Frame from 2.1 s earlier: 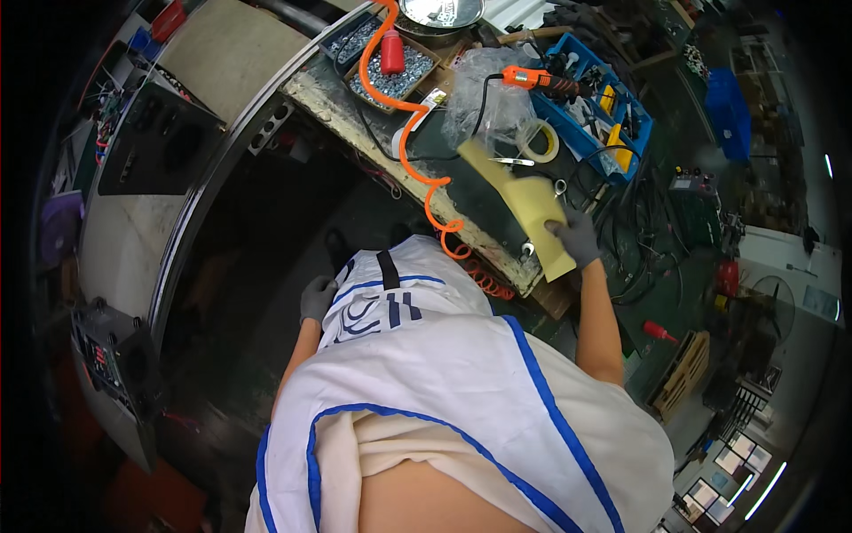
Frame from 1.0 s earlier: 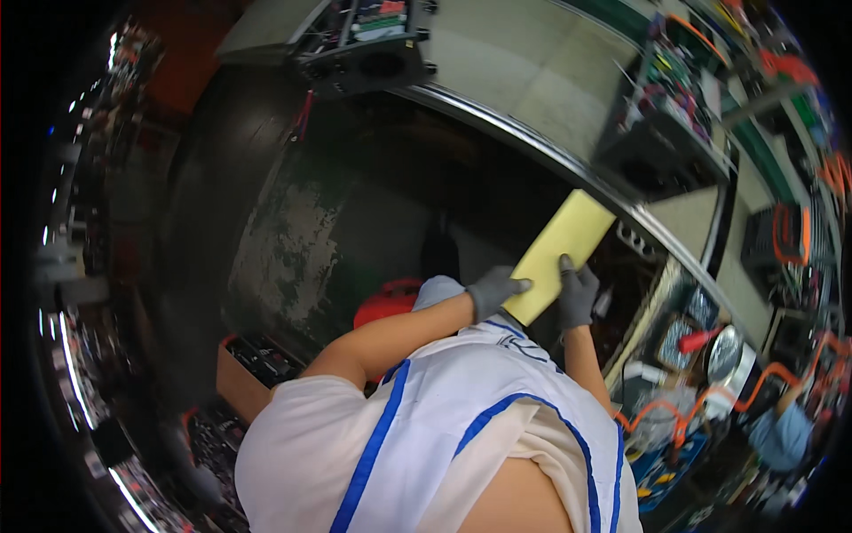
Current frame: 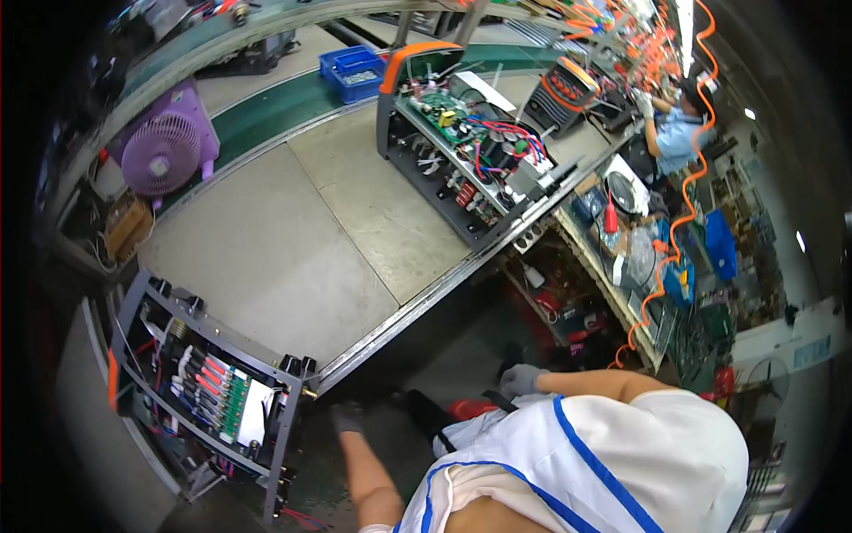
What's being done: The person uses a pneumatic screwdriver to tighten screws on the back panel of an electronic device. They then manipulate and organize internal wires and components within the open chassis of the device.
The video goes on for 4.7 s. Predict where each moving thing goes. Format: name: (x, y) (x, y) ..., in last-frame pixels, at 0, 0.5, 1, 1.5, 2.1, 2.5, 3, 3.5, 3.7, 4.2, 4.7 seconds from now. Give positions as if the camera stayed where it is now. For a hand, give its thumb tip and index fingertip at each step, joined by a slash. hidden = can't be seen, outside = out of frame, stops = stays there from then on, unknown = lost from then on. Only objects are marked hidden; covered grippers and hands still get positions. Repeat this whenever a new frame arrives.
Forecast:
open welding machine with orange trim: (466, 149) (466, 149) (466, 149) (460, 139) (453, 130) (454, 126) (461, 129) (460, 126) (457, 128) (453, 135) (453, 135)
red and blue internal wires: (495, 149) (495, 149) (495, 149) (480, 137) (472, 126) (471, 120) (467, 122) (513, 114) (512, 117) (478, 93) (472, 99)
left hand: (331, 400)/(339, 399) (401, 425)/(403, 432) (544, 197)/(534, 195) (500, 162)/(496, 171) (499, 137)/(490, 152) (492, 135)/(482, 147) (488, 115)/(469, 122) (503, 120)/(504, 116) (509, 121)/(506, 118) (491, 127)/(478, 96) (488, 120)/(473, 90)
right hand: (505, 390)/(505, 388) (527, 317)/(520, 318) (580, 165)/(567, 159) (541, 178)/(545, 167) (532, 154)/(531, 145) (535, 153)/(535, 139) (540, 153)/(539, 141) (540, 151)/(539, 140) (539, 152)/(535, 141) (535, 205)/(524, 196) (668, 342)/(664, 343)

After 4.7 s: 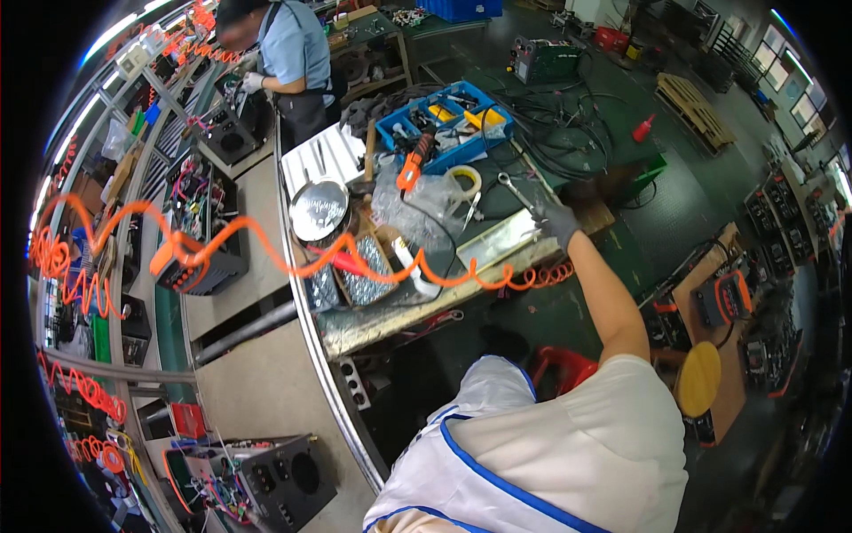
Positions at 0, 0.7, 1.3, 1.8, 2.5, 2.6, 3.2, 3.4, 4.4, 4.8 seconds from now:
black cable with purple terminals: (559, 144) (557, 116) outside (733, 410) (464, 495) (463, 495) (408, 448) (383, 476) (498, 330) hidden
left hand: (247, 510)/(223, 509) (360, 492)/(349, 499) (429, 401)/(429, 394) (491, 469)/(548, 378) (379, 485)/(383, 475) (372, 492)/(376, 487) (361, 476)/(373, 462) (351, 472)/(369, 461) (474, 329)/(483, 351) (508, 264)/(514, 280)
right hand: (537, 204)/(534, 210) (526, 114)/(530, 112) outside unknown

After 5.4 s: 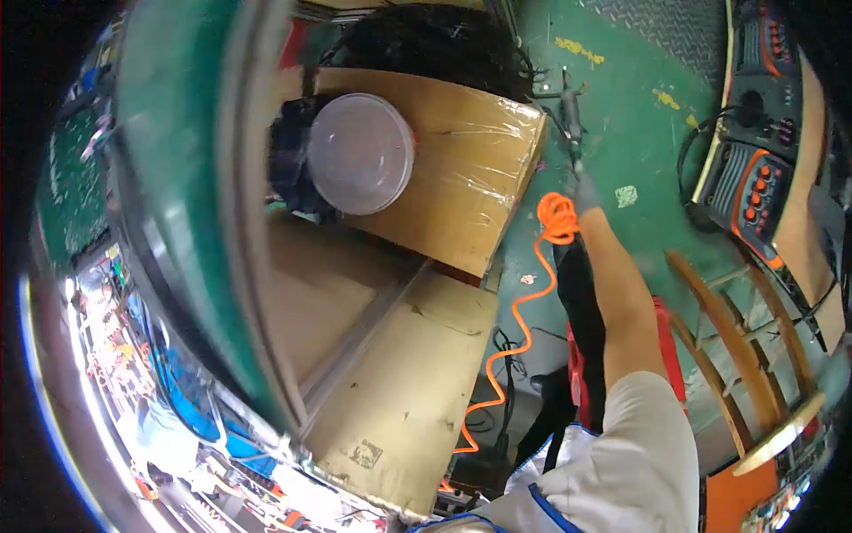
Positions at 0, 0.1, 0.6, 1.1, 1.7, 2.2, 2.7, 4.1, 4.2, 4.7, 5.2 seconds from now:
pneumatic screwdriver with orange coiled hose: (572, 123) (586, 150) hidden hidden outside outside outside outside stops
left hand: (404, 467)/(421, 471) (408, 474)/(425, 476) outside outside outside outside outside outside stops
right hand: (579, 164)/(569, 166) (598, 186)/(582, 184) (572, 408)/(565, 411) (449, 507)/(455, 499) outside outside outside outside stops

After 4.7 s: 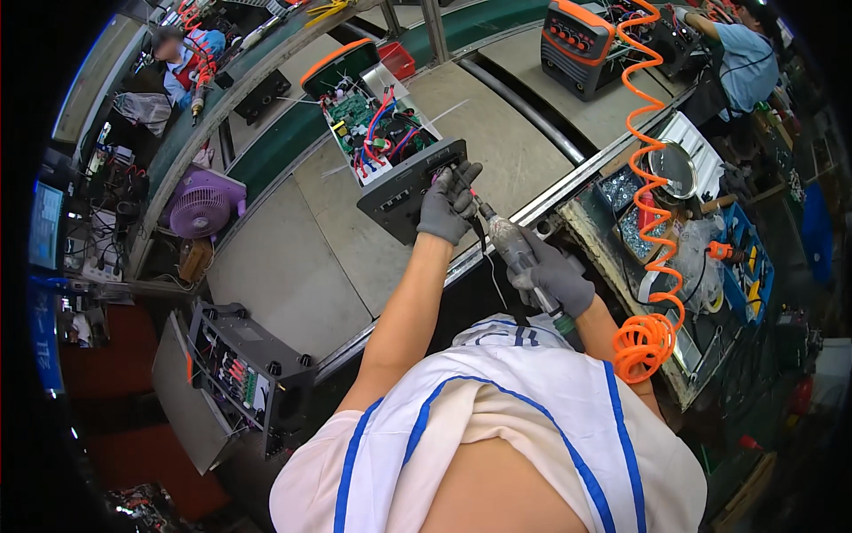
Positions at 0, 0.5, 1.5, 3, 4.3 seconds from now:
pneumatic screwdriver with orange coiled hose: (522, 261) (514, 261) (515, 259) (499, 264) (531, 265)
left hand: (447, 170)/(464, 164) (444, 174)/(457, 169) (451, 177)/(465, 175) (436, 182)/(447, 179) (450, 180)/(468, 170)
right hand: (520, 286)/(510, 232) (515, 285)/(505, 229) (521, 277)/(498, 232) (501, 287)/(488, 238) (537, 279)/(512, 239)

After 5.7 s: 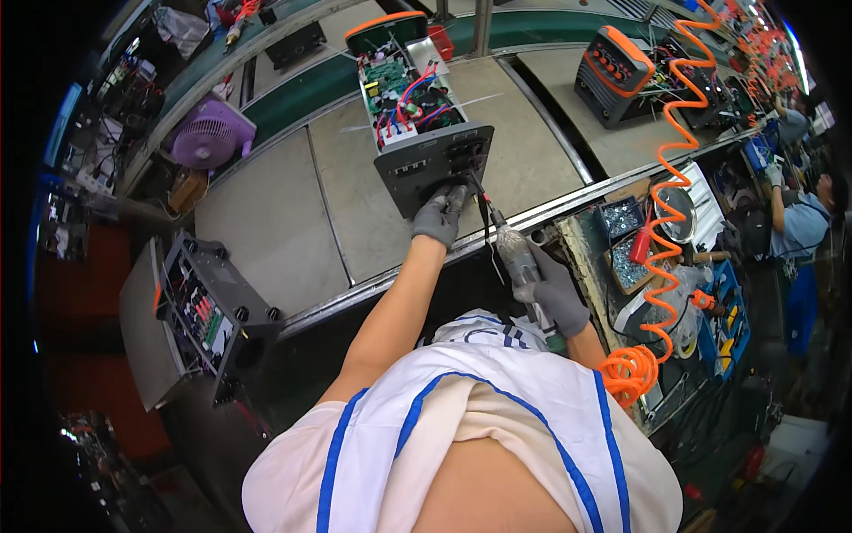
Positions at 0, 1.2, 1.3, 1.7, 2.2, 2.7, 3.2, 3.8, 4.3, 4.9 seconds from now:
black cable with purple terminals: (485, 223) (485, 223) (485, 223) (485, 223) (478, 208) (471, 190) (464, 208) (468, 211) (471, 213) (477, 235)
pneumatic screwdriver with orange coiled hose: (523, 270) (514, 279) (517, 282) (534, 276) (522, 275) (512, 261) (497, 259) (502, 266) (515, 281) (549, 271)
left hand: (438, 191)/(447, 182) (452, 185)/(461, 189) (449, 183)/(460, 189) (453, 172)/(450, 177) (462, 171)/(463, 176) (461, 171)/(460, 180) (444, 193)/(448, 186) (443, 175)/(456, 184) (451, 168)/(461, 184) (471, 167)/(459, 172)
right hand: (521, 294)/(521, 241) (519, 312)/(517, 256) (521, 306)/(515, 255) (537, 298)/(528, 247) (526, 302)/(520, 244) (509, 285)/(505, 230) (492, 279)/(498, 221) (496, 289)/(501, 230) (512, 307)/(514, 247) (550, 295)/(545, 242)

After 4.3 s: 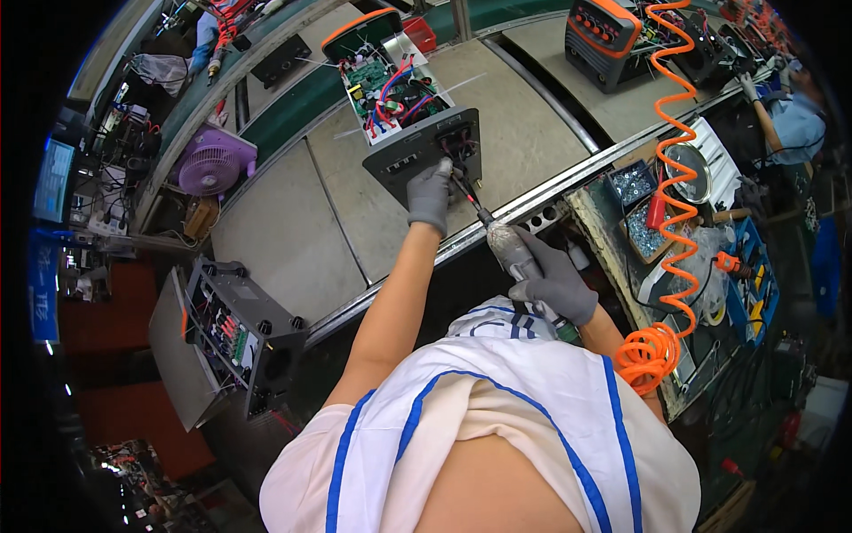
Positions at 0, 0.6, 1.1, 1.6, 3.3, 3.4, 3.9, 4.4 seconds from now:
black cable with purple terminals: (473, 200) (484, 220) (485, 218) (482, 210) (470, 211) (470, 211) hidden hidden
pneumatic screwdriver with orange coiled hose: (520, 264) (555, 249) (564, 246) (546, 247) (602, 307) (641, 339) (706, 355) (673, 454)
left hand: (445, 158)/(458, 172) (466, 153)/(455, 160) (457, 166)/(462, 172) (455, 160)/(462, 168) (443, 149)/(451, 158) (444, 149)/(450, 160) (561, 187)/(553, 184) (732, 373)/(738, 374)
right hand: (519, 291)/(516, 229) (557, 274)/(549, 220) (570, 274)/(557, 220) (552, 272)/(537, 218) (591, 311)/(612, 279) (637, 335)/(652, 318) (705, 362)/(715, 343) (678, 457)/(674, 441)

